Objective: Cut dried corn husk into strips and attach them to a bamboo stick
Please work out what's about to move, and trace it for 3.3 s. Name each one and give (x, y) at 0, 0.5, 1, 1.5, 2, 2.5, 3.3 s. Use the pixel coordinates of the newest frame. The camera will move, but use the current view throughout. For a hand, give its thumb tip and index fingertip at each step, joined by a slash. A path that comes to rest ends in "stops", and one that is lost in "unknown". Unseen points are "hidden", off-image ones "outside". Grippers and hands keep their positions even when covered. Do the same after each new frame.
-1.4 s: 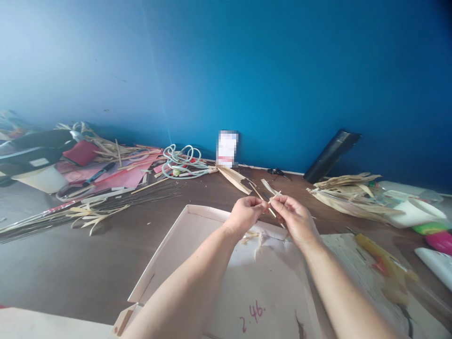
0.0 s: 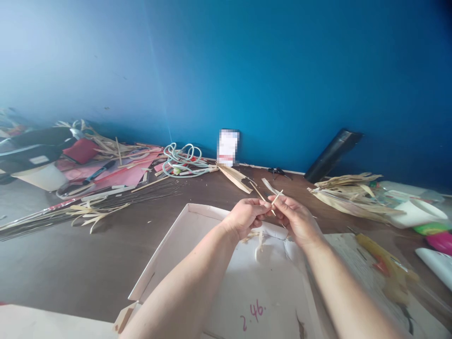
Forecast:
right hand: (277, 200)/(270, 199) (278, 201)/(276, 204) (277, 201)/(272, 204) (288, 194)/(275, 195) (279, 199)/(275, 202) (284, 197)/(282, 201) (283, 197)/(274, 204)

